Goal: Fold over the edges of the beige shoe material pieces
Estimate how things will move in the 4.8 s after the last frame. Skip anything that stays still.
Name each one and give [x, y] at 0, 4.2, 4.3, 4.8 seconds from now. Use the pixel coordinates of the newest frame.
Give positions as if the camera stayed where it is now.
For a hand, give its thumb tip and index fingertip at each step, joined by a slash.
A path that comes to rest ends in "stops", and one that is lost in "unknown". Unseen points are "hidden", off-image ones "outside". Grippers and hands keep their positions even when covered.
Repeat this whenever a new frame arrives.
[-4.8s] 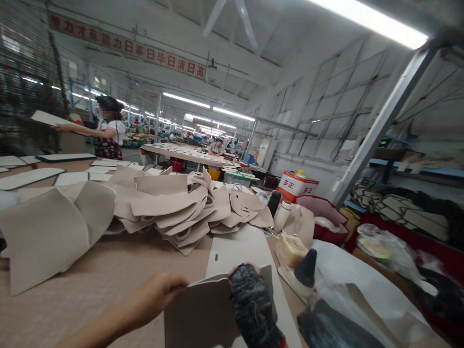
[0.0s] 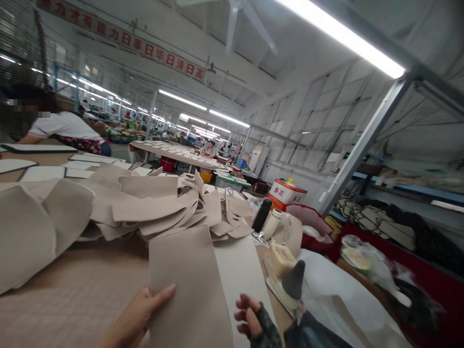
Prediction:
beige shoe material piece: [239, 210] [186, 344] [184, 346] outside
left hand: [177, 285]/[182, 288] [181, 313]/[179, 325] [184, 312]/[180, 325] [175, 322]/[154, 344]
right hand: [244, 307]/[235, 301] [231, 289]/[224, 307] [230, 291]/[224, 309] [236, 321]/[230, 318]

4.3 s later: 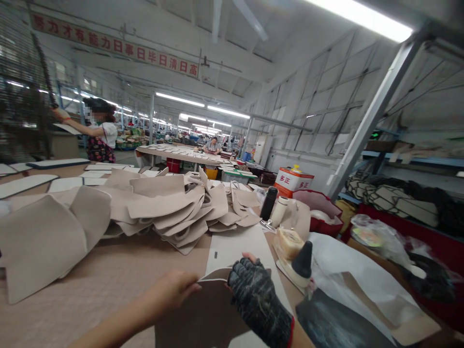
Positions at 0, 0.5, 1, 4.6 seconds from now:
left hand: [198, 286]/[196, 297] [191, 293]/[175, 310] unknown
right hand: [237, 268]/[233, 283] [243, 291]/[238, 288] [244, 297]/[241, 302] [238, 221]/[236, 232]

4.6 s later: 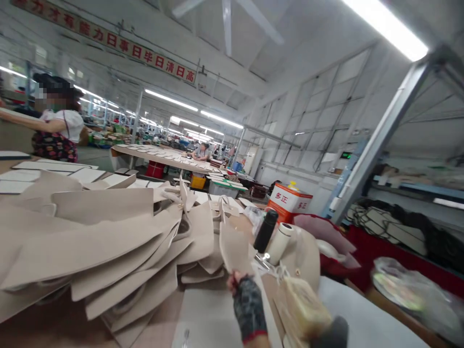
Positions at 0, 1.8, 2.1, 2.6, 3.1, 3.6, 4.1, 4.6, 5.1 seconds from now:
beige shoe material piece: [236, 247] hidden outside outside hidden hidden hidden hidden hidden

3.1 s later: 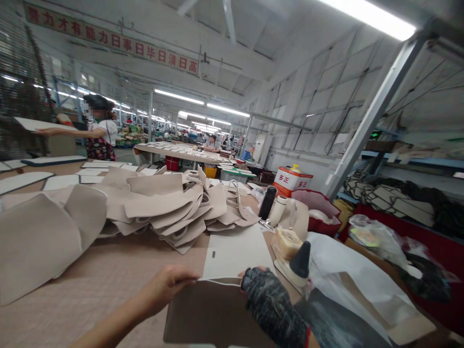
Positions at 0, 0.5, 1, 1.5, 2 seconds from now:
beige shoe material piece: [207, 311] [204, 319] [210, 315] [229, 323] [225, 332]
left hand: [195, 281]/[201, 284] [204, 286]/[207, 293] [196, 286]/[191, 301] [218, 302]/[226, 309] [226, 300]/[214, 318]

